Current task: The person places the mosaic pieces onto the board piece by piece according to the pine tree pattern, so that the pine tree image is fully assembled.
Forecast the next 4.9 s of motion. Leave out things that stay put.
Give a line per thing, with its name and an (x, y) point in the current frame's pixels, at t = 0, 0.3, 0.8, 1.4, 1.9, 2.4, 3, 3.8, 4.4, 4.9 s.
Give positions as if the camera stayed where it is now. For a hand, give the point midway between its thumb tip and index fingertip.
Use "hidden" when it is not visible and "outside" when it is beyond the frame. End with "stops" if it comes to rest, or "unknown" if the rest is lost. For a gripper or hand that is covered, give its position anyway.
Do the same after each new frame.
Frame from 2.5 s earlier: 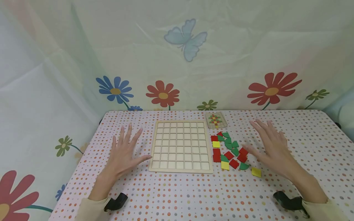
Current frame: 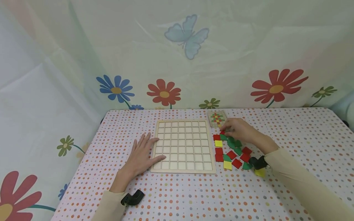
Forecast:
red triangle tile: (222, 133) (222, 132) (223, 131) (223, 131) (215, 128) (188, 125) (182, 124) stops
right hand: (230, 134) (229, 134) (230, 134) (230, 132) (223, 128) (196, 124) (189, 122) (188, 124) (195, 124) (224, 154)

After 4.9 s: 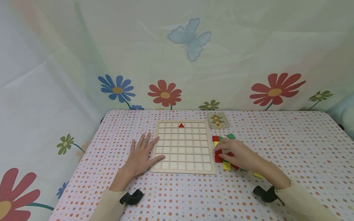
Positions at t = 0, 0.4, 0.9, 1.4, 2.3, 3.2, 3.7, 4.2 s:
green quarter-circle tile: (226, 159) (226, 159) (225, 158) (225, 158) (225, 157) (221, 155) (202, 144) (181, 134)
right hand: (223, 155) (230, 162) (230, 161) (229, 160) (229, 161) (226, 155) (210, 145) (189, 134)

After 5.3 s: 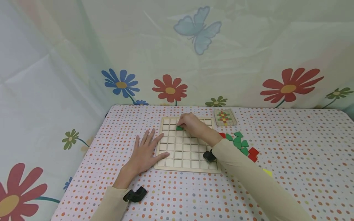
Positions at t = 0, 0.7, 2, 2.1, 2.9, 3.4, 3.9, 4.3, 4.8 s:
red square tile: (244, 166) (244, 166) (244, 166) (245, 166) (244, 167) (245, 167) (242, 164) (211, 145) (189, 126)
right hand: (186, 127) (186, 128) (250, 170) (250, 171) (250, 170) (251, 171) (247, 167) (217, 147) (195, 125)

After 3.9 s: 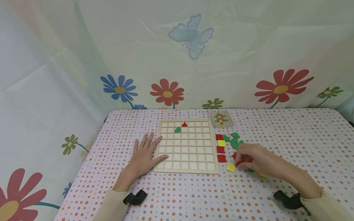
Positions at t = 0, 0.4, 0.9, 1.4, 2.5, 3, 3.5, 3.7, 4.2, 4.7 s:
red square tile: (238, 163) (208, 146) (186, 128) stops
right hand: (243, 167) (214, 148) (192, 127) (191, 127) (190, 128) (193, 130) (213, 140) (231, 149) (256, 172) (256, 172)

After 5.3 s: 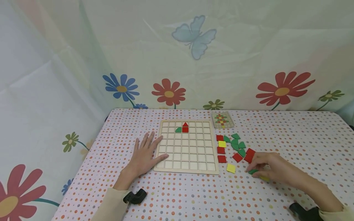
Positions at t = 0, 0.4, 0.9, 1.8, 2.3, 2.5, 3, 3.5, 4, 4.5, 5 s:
green quarter-circle tile: (253, 171) (240, 161) (216, 143) (201, 131) (193, 129) stops
right hand: (257, 175) (243, 166) (221, 145) (208, 132) (199, 127) (198, 128) (198, 128) (198, 130) (203, 131) (232, 145) (241, 150)

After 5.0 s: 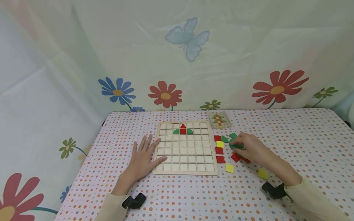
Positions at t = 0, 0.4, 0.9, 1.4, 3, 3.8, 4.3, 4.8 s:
green quarter-circle tile: (233, 146) (233, 146) (232, 146) (232, 146) (168, 135) (169, 138) stops
right hand: (239, 150) (239, 149) (239, 149) (238, 149) (176, 135) (176, 137) (176, 137) (177, 141)

